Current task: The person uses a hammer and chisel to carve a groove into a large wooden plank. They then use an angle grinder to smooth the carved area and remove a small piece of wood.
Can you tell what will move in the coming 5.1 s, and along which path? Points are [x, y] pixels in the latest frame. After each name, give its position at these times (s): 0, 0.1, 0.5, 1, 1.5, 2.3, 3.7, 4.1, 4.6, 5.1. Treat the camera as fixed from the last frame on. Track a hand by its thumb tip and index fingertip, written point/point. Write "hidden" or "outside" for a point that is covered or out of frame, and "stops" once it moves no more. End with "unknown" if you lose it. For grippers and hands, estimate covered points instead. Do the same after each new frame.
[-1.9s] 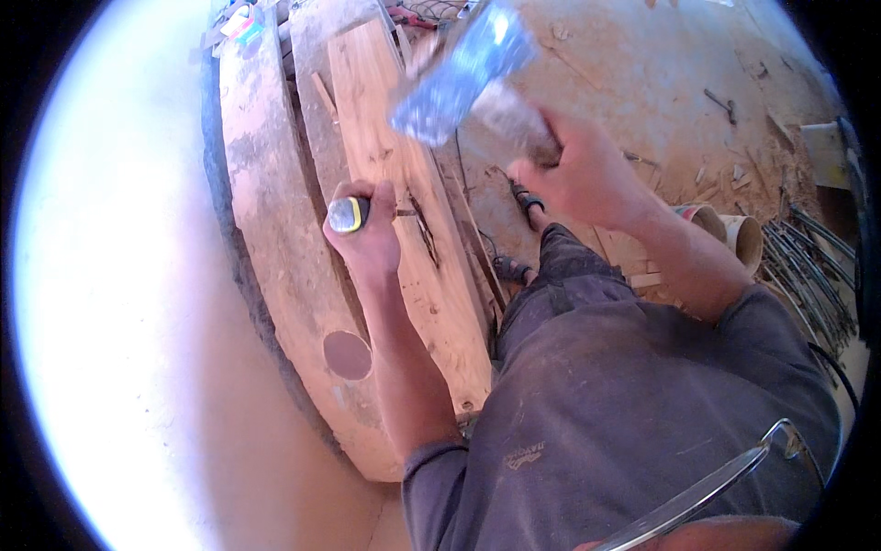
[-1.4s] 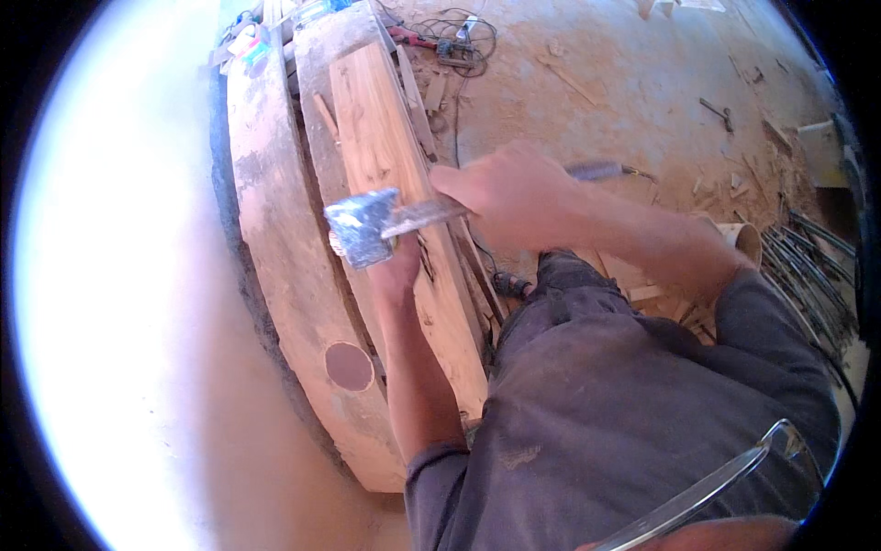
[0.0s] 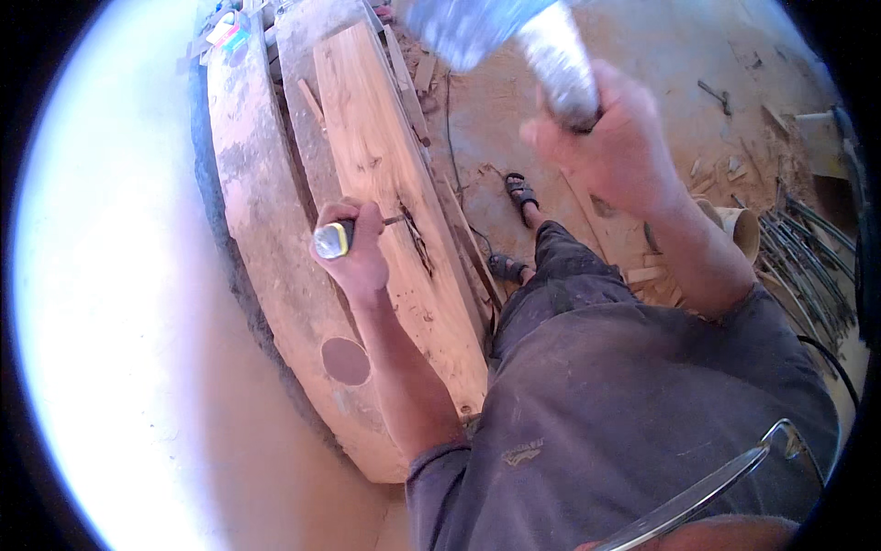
chisel with yellow and black handle: [351, 234] [356, 233] [361, 237] [334, 271] [346, 238] [342, 202] [423, 282] [326, 249] [347, 220] [340, 220]
hatchet-style hammer with wooden handle: [544, 48] [581, 46] [422, 185] [523, 173] [516, 176] [496, 164] [423, 184] [490, 167] [496, 126] [497, 18]
left hand: [372, 199]/[365, 211] [380, 200]/[375, 215] [391, 197]/[383, 202] [332, 255]/[321, 265] [343, 220]/[331, 228] [345, 174]/[339, 183] [425, 254]/[426, 265] [309, 237]/[301, 247] [352, 194]/[346, 205] [351, 190]/[344, 201]
right hand: [531, 131]/[539, 100] [537, 101]/[550, 81] [478, 187]/[464, 167] [542, 214]/[536, 183] [540, 218]/[534, 185] [518, 206]/[511, 172] [473, 203]/[458, 176] [514, 212]/[507, 177] [505, 178]/[508, 136] [368, 99]/[368, 57]

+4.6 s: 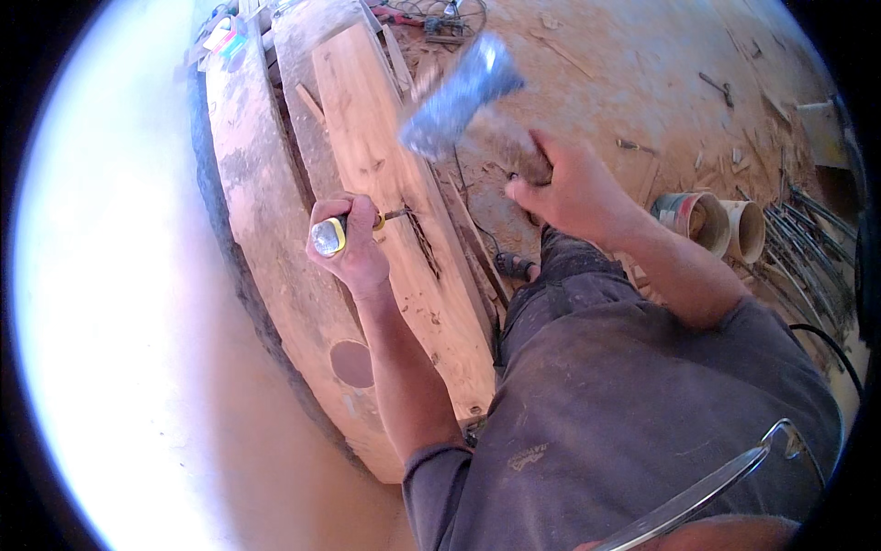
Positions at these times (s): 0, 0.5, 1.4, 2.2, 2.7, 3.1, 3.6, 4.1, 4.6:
chisel with yellow and black handle: [351, 229] [344, 229] [340, 249] [343, 233] [348, 222] [372, 281] [338, 250] [338, 249] [331, 250]
hatchet-style hammer with wooden handle: [498, 129] [501, 22] [489, 165] [487, 149] [319, 129] [427, 176] [504, 171] [499, 165] [501, 151]
left hand: [355, 202]/[349, 214] [354, 198]/[348, 210] [325, 231]/[328, 244] [344, 203]/[341, 219] [354, 195]/[350, 208] [373, 265]/[372, 274] [318, 234]/[322, 243] [320, 235]/[324, 243] [307, 241]/[312, 250]
right hand: [510, 182]/[511, 138] [368, 111]/[367, 67] [518, 211]/[509, 171] [512, 196]/[504, 157] [394, 162]/[391, 142] [482, 201]/[470, 171] [531, 213]/[524, 181] [524, 210]/[517, 177] [529, 197]/[520, 161]

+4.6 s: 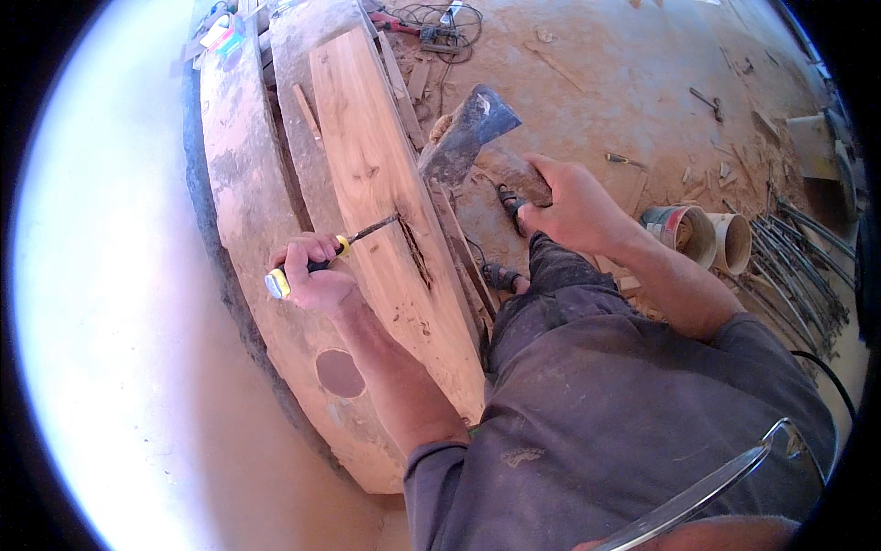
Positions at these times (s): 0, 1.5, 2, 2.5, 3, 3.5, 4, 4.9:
chisel with yellow and black handle: [325, 256] [339, 233] [345, 292] [317, 260] [324, 244] [325, 243] [318, 237] [339, 246]
hatchet-style hammer with wooden handle: [501, 163] [348, 222] [471, 170] [554, 202] [548, 205] [545, 204] [505, 179] [398, 208]
left hand: [301, 245]/[305, 255] [351, 195]/[346, 197] [346, 282]/[344, 295] [297, 231]/[293, 238] [293, 224]/[300, 236] [298, 219]/[300, 231] [294, 219]/[299, 234] [366, 186]/[363, 199]
right hand: [527, 209]/[519, 173] [402, 216]/[374, 193] [509, 205]/[500, 178] [564, 244]/[559, 227] [562, 247]/[557, 228] [558, 244]/[554, 220] [525, 224]/[520, 196] [457, 197]/[431, 174]

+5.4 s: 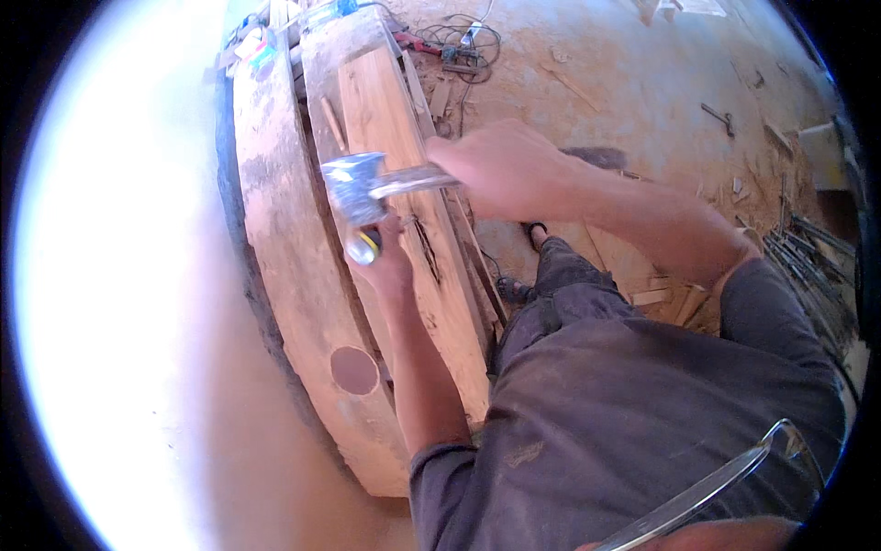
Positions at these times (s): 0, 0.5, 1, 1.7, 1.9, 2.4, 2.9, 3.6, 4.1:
chisel with yellow and black handle: [369, 242] [356, 243] [381, 374] [453, 168] [428, 161] [432, 161] [416, 171] [403, 174] [408, 175]
hatchet-style hammer with wooden handle: [420, 179] [555, 241] [574, 214] [565, 91] [514, 65] [480, 63] [433, 77] [396, 32] [402, 50]
left hand: [393, 212]/[389, 222] [358, 221]/[354, 229] [368, 359]/[375, 366] [471, 140]/[455, 136] [437, 134]/[420, 132] [439, 118]/[427, 122] [405, 136]/[394, 138] [392, 145]/[382, 145] [397, 144]/[396, 146]
right hand: [471, 184]/[456, 162] [571, 276]/[567, 255] [591, 255]/[589, 238] [587, 115]/[577, 104] [534, 88]/[529, 78] [489, 80]/[485, 73] [449, 85]/[432, 73] [397, 56]/[397, 47] [406, 76]/[401, 69]

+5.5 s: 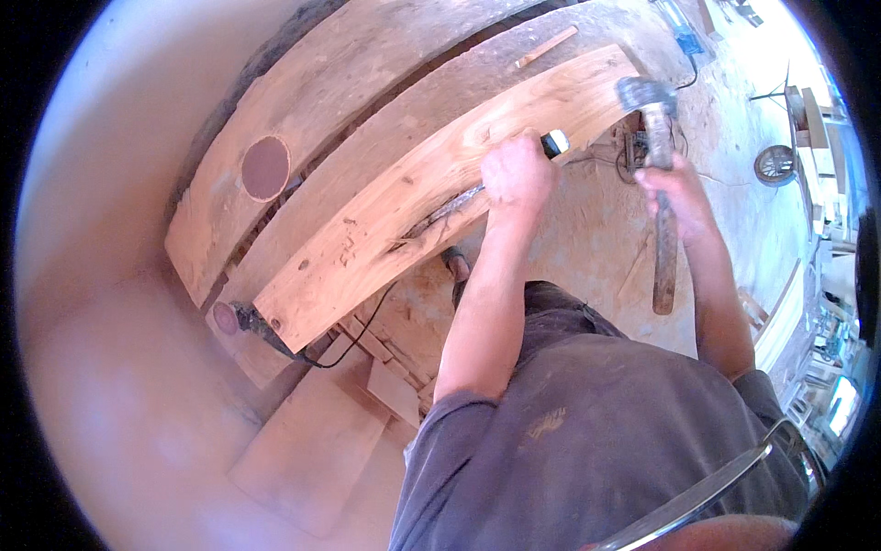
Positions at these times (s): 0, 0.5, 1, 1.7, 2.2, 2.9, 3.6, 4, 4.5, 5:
chisel with yellow and black handle: [498, 179] [496, 173] [492, 178] [486, 183] [481, 190] [509, 260] [264, 322] [494, 226] [483, 191] [473, 186]
hatchet-style hammer with wooden handle: [661, 158] [642, 148] [648, 139] [601, 164] [595, 177] [614, 211] [597, 231] [598, 216] [665, 186] [649, 170]
left hand: [537, 158]/[533, 154] [528, 154]/[526, 149] [525, 152]/[522, 150] [520, 159]/[518, 156] [519, 164]/[517, 162] [547, 245]/[540, 235] [267, 315]/[255, 305] [543, 215]/[540, 194] [529, 169]/[519, 157] [511, 161]/[504, 151]
right hand: [639, 171]/[649, 167] [623, 157]/[632, 155] [624, 144]/[632, 144] [592, 186]/[596, 176] [585, 205]/[590, 191] [599, 230]/[607, 226] [582, 251]/[588, 241] [584, 242]/[591, 232] [643, 201]/[651, 196] [624, 186]/[632, 183]

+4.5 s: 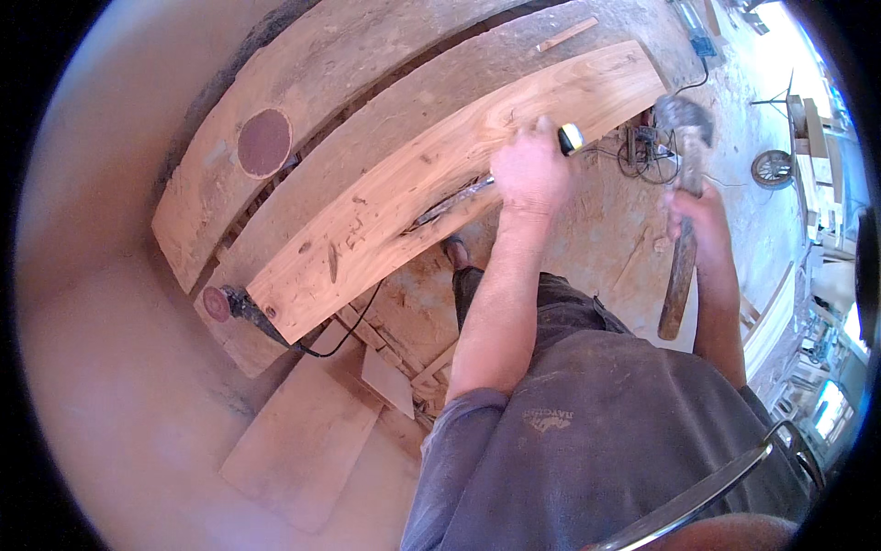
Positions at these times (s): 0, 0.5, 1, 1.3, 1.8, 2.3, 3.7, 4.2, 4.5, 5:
chisel with yellow and black handle: [507, 172] [497, 166] [496, 165] [495, 169] [494, 165] [496, 172] [495, 179] [491, 194] [487, 179] [492, 184]
hatchet-style hammer with wooden handle: [690, 179] [677, 162] [637, 153] [628, 150] [644, 179] [634, 166] [630, 172] [637, 202] [641, 175] [614, 182]
left hand: [556, 152]/[546, 139] [537, 142]/[532, 131] [530, 135]/[527, 127] [532, 147]/[525, 141] [523, 140]/[518, 137] [534, 151]/[531, 149] [532, 161]/[530, 154] [501, 185]/[489, 182] [530, 154]/[519, 143] [535, 168]/[526, 158]
right hand: [668, 192]/[675, 188] [652, 176]/[658, 174] [606, 178]/[615, 167] [605, 177]/[614, 168] [628, 203]/[635, 194] [609, 192]/[618, 186] [606, 192]/[616, 189] [622, 220]/[631, 216] [618, 195]/[625, 189] [601, 207]/[611, 202]

